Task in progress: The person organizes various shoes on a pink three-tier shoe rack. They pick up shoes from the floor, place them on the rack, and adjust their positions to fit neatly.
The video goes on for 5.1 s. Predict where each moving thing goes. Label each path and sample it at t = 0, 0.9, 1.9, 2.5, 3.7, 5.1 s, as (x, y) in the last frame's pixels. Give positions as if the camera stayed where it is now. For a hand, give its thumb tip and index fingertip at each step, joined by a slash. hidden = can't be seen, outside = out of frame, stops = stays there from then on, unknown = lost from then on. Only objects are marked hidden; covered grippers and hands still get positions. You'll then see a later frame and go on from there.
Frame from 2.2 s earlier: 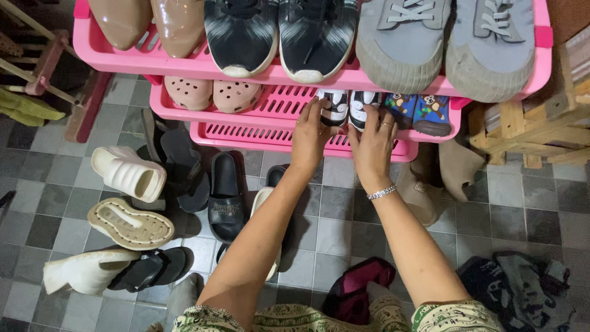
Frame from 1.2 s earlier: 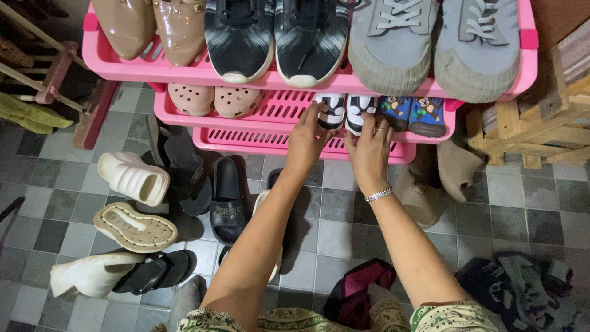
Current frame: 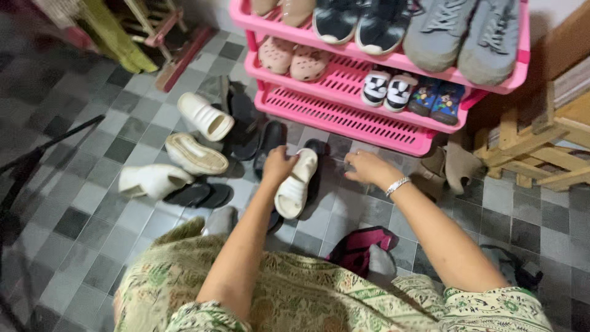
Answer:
tan slide sandal: (460, 166) (460, 166) (460, 166) (460, 166) (436, 170) (378, 201)
tan slide sandal: (430, 175) (430, 175) (430, 175) (426, 175) (388, 193) (338, 212)
left hand: (299, 156)/(286, 148) (249, 217)/(238, 208) (298, 202)/(289, 193) (324, 198)/(322, 194) (337, 204)/(336, 200) (336, 225)/(338, 214)
right hand: (347, 176)/(348, 163) (282, 217)/(283, 212) (340, 218)/(341, 214) (424, 191)/(441, 181) (437, 186)/(438, 186) (385, 211)/(373, 219)

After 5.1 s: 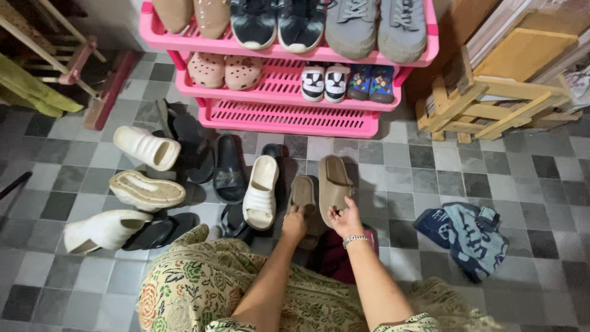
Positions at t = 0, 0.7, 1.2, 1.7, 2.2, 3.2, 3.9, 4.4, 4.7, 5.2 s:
tan slide sandal: (336, 186) (269, 185) (251, 187) (243, 191) (293, 169) (285, 81) (273, 72) stops
left hand: (304, 218)/(303, 207) (268, 180)/(271, 182) (244, 182)/(252, 185) (230, 189)/(238, 188) (225, 200)/(228, 203) (241, 176)/(246, 175) (246, 173)/(248, 171) (241, 171)/(244, 169) (216, 116)/(215, 114) (219, 69)/(196, 78)
right hand: (346, 194)/(337, 203) (301, 208)/(298, 207) (292, 210)/(299, 204) (279, 211)/(280, 211) (309, 200)/(306, 203) (295, 96)/(295, 101) (282, 78)/(296, 99) (254, 75)/(267, 72) (251, 74)/(264, 66) (250, 79)/(260, 70)

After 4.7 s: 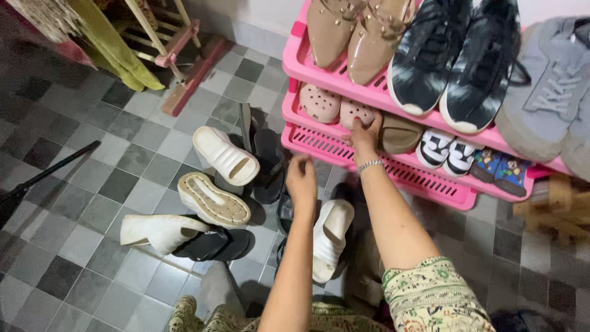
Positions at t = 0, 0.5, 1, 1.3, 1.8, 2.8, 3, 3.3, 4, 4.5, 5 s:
pale pink clog: (319, 102) (312, 103) (301, 99) (302, 97) (304, 97) (306, 95) (307, 96) (307, 94) (306, 95) (305, 94) (307, 101)
pale pink clog: (357, 114) (354, 118) (353, 121) (344, 117) (342, 114) (328, 113) (329, 115) (329, 112) (328, 110) stops
left hand: (309, 162)/(307, 158) (325, 108)/(294, 109) (307, 104)/(293, 98) (309, 105)/(293, 98) (315, 111)/(291, 96) (317, 94)/(298, 90) (317, 93)/(297, 90) (319, 99)/(296, 94) (318, 102)/(297, 97) (318, 102)/(294, 93) (310, 128)/(297, 124)
right hand: (355, 118)/(371, 111) (352, 124)/(365, 115) (353, 124)/(366, 114) (343, 121)/(357, 112) (341, 118)/(363, 110) (324, 128)/(337, 103) (325, 129)/(336, 102) (322, 124)/(336, 105) (336, 101)/(344, 98) (330, 107)/(335, 99) (399, 160)/(401, 156)

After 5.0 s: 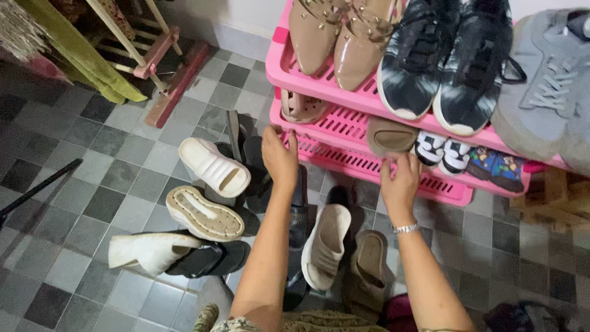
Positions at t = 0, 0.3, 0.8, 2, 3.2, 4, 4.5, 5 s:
tan slide sandal: (392, 136) (392, 136) (392, 136) (392, 136) (369, 144) (387, 139) (375, 144) (378, 141)
tan slide sandal: (367, 275) (367, 275) (363, 279) (328, 188) (334, 171) (347, 137) (348, 133) (344, 133)
left hand: (295, 134)/(282, 131) (330, 185)/(321, 180) (323, 242)/(313, 236) (320, 223)/(309, 207) (324, 206)/(313, 192) (336, 136)/(334, 135) (337, 131)/(318, 111) (334, 132)/(312, 117)
right hand: (384, 162)/(387, 158) (372, 207)/(372, 205) (357, 285)/(364, 280) (376, 185)/(377, 172) (374, 115)/(380, 103) (369, 150)/(378, 129) (364, 146)/(375, 127) (364, 147)/(373, 127)

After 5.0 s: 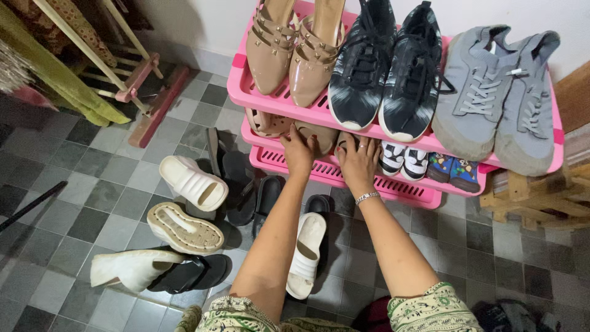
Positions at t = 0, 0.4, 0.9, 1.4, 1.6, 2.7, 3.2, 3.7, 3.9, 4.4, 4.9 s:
white ribbed platform slide: (306, 255) (306, 255) (306, 255) (306, 255) (306, 255) (307, 250) (310, 253) (326, 252) (324, 253) (310, 238) (300, 232)
left hand: (312, 138)/(291, 124) (313, 149)/(290, 127) (316, 176)/(301, 157) (286, 225)/(280, 219) (277, 252)/(280, 254) (249, 287)/(249, 285) (256, 282)/(257, 281) (252, 263)/(258, 263) (255, 226)/(255, 222) (217, 192)/(216, 183) (237, 204)/(231, 181)
right hand: (340, 151)/(347, 132) (342, 164)/(352, 141) (319, 225)/(321, 210) (317, 257)/(317, 249) (324, 274)/(324, 268) (317, 253)/(319, 245) (316, 256)/(319, 245) (335, 257)/(337, 246) (333, 258)/(335, 248) (323, 245)/(323, 235) (311, 247)/(321, 228)

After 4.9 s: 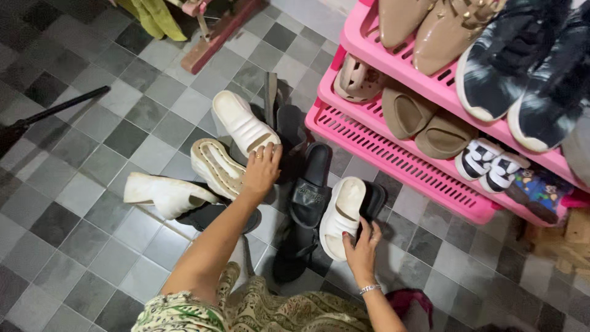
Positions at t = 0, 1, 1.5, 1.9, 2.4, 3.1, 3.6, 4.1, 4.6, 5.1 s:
white ribbed platform slide: (342, 218) (354, 196) (342, 198) (345, 204) (346, 203) (352, 196) (340, 212) (342, 199) (299, 168) (324, 170)
white ribbed platform slide: (245, 124) (238, 131) (238, 131) (236, 124) (280, 150) (326, 184) (356, 180) (397, 197) (349, 211) (338, 235)
left hand: (279, 171)/(279, 144) (286, 169)/(288, 158) (320, 192)/(316, 184) (255, 149)/(239, 118) (286, 159)/(272, 144) (310, 189)/(306, 186) (327, 187)/(326, 177) (338, 204)/(338, 197) (304, 178)/(298, 173) (308, 181)/(311, 174)
right hand: (345, 235)/(361, 219) (361, 223)/(370, 220) (352, 223)/(359, 220) (365, 224)/(354, 221) (364, 221)/(358, 221) (347, 208)/(331, 203) (373, 208)/(362, 203) (419, 220)/(392, 214) (373, 228)/(344, 227) (360, 204)/(334, 203)

